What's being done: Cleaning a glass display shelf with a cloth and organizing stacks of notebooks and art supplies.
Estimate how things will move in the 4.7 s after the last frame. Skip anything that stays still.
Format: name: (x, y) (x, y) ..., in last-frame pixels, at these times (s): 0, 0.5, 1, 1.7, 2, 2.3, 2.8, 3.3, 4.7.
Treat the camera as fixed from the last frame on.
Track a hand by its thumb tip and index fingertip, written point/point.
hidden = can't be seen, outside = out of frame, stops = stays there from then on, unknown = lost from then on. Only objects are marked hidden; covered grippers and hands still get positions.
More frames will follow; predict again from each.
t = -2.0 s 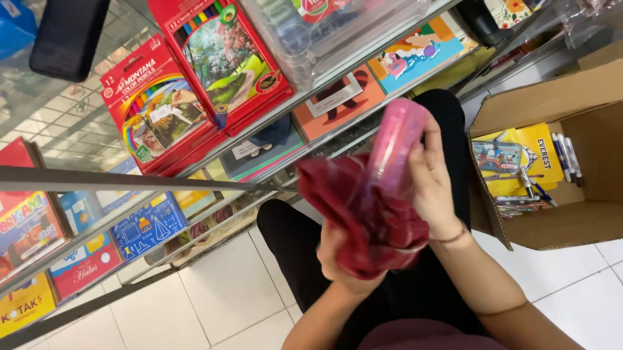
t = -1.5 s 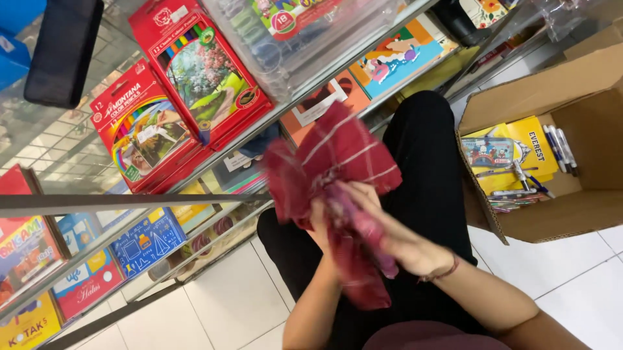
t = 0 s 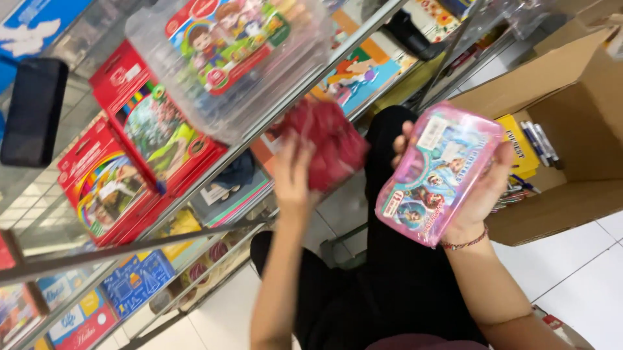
red striped cloth: (326, 141) (290, 134) stops
pink oil pastel case: (440, 173) (436, 151) (370, 130) (358, 149) (401, 170) (430, 179) (422, 210) (434, 222) (445, 152)
black barcode scanner: (411, 36) (411, 36) (411, 36) (443, 32) (454, 149) (430, 157) (388, 170) (366, 183) (356, 77)
left hand: (322, 174)/(308, 145) (342, 145)/(319, 111) (360, 164)/(353, 146) (351, 184)/(345, 166) (404, 213)/(406, 204) (431, 234)/(434, 216) (391, 209)/(392, 171) (371, 196)/(398, 191) (366, 100)/(337, 66)
right hand: (515, 139)/(430, 113) (494, 117)/(437, 114) (413, 32)/outside (434, 58)/(460, 32) (435, 181)/(457, 162) (491, 218)/(439, 170) (441, 236)/(423, 193) (456, 247)/(437, 223) (457, 187)/(459, 148)

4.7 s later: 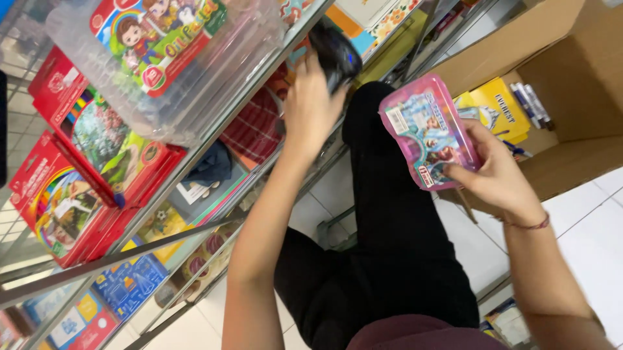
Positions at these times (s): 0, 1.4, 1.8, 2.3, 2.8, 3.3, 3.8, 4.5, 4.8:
pink oil pastel case: (429, 133) (399, 43) (373, 14) outside outside outside outside outside outside
black barcode scanner: (331, 60) (297, 92) stops
left hand: (344, 85)/(309, 50) (400, 103)/(361, 52) outside outside (248, 1)/outside (229, 8)/outside (219, 1)/outside (224, 2)/outside outside
right hand: (444, 169)/(444, 129) (443, 66)/(447, 4) (409, 1)/outside outside (324, 31)/outside (300, 49)/outside (287, 41)/outside (290, 44)/outside (328, 60)/outside

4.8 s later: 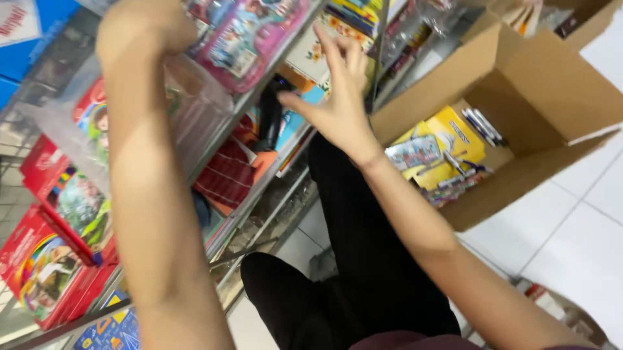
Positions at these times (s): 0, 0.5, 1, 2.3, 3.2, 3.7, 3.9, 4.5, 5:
black barcode scanner: (270, 114) (270, 114) (270, 114) (270, 114) (299, 199) (347, 273) (342, 270) (275, 80) (266, 93)
blue oil pastel case: (413, 153) (413, 153) (435, 168) (400, 144) (387, 158) (382, 163) (385, 161) (375, 149) (379, 113)
blue oil pastel case: (202, 15) outside stops
left hand: (179, 37)/(178, 41) (452, 171)/(455, 155) (435, 164)/(429, 160) (342, 143)/(335, 128) (283, 248)/(277, 215) (316, 321)/(332, 251) (309, 314)/(321, 246) (282, 96)/(260, 78) (282, 105)/(273, 81)
right hand: (283, 100)/(318, 27) (445, 133)/(459, 113) (449, 163)/(459, 162) (435, 123)/(378, 116) (409, 122)/(355, 130) (400, 125)/(349, 136) (409, 121)/(353, 132) (376, 151)/(350, 121) (379, 108)/(370, 91)

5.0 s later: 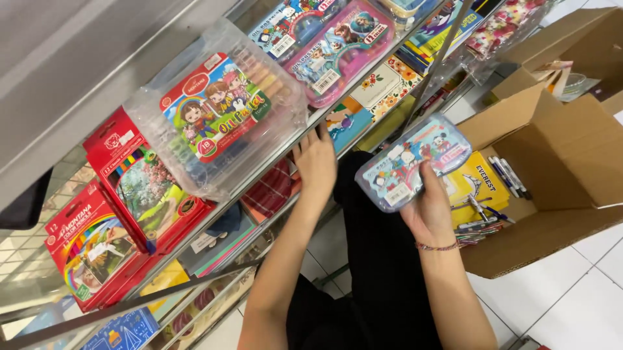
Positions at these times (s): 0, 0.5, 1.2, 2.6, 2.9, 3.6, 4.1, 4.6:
black barcode scanner: (314, 126) (313, 144) stops
blue oil pastel case: (413, 162) (413, 144) (321, 12) (324, 53) (346, 65) (327, 93) stops
blue cloth: (226, 220) (226, 220) (226, 220) hidden hidden hidden (242, 234) (267, 270)
open cardboard box of stationery: (531, 180) (531, 180) (531, 180) (531, 180) (531, 180) (498, 189) (520, 185) (523, 175)
left hand: (323, 141)/(319, 119) (393, 202)/(374, 154) (314, 82)/(278, 33) (313, 107)/(291, 50) unknown
right hand: (425, 162)/(415, 145) (433, 156)/(401, 134) (341, 43)/outside (344, 66)/(356, 34) (363, 72)/(382, 33) (419, 230)/(428, 211) (435, 247)/(427, 222) (439, 236)/(432, 214)

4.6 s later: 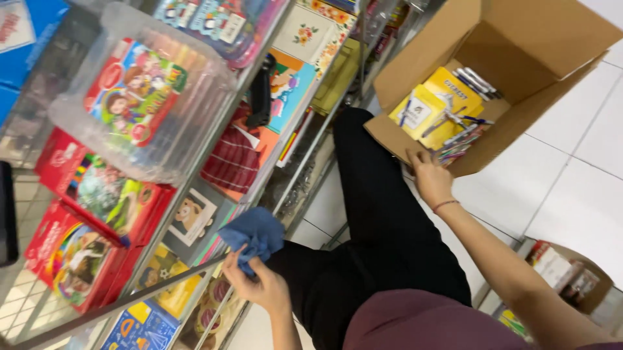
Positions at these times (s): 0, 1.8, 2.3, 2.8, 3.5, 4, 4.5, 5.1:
red striped cloth: (232, 157) (232, 157) (232, 157) (219, 163) (342, 199) (226, 49) hidden hidden
black barcode scanner: (260, 92) (260, 92) (260, 92) (260, 92) (260, 92) (260, 92) (260, 92) (249, 116)
blue cloth: (252, 236) hidden outside outside hidden hidden hidden hidden
open cardboard box of stationery: (482, 83) (474, 95) stops
right hand: (420, 170)/(409, 150) (433, 186)/(434, 173) (421, 193)/(418, 191) (433, 176)/(428, 175) (379, 196)/(357, 181) (244, 33)/(224, 25) unknown

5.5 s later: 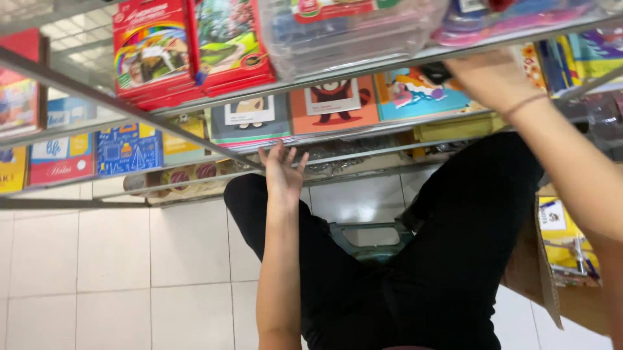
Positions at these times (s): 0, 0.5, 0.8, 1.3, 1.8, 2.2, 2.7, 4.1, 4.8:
black barcode scanner: (448, 70) (493, 66) (479, 68) stops
left hand: (281, 144)/(260, 147) (242, 178)/(219, 171) (190, 139)/(194, 136) (232, 119)/(237, 126) (230, 112)/(237, 117) (226, 110)/(234, 114) (242, 118)/(233, 121) (239, 112)/(225, 92) (224, 111)/(229, 119)
right hand: (455, 69)/(443, 50) (490, 89)/(481, 67) (480, 95)/(472, 69) (409, 153)/(411, 134) (297, 182)/(289, 159) (285, 164)/(297, 137) (285, 161)/(287, 137) (248, 87)/(252, 76) (258, 77)/(266, 60)

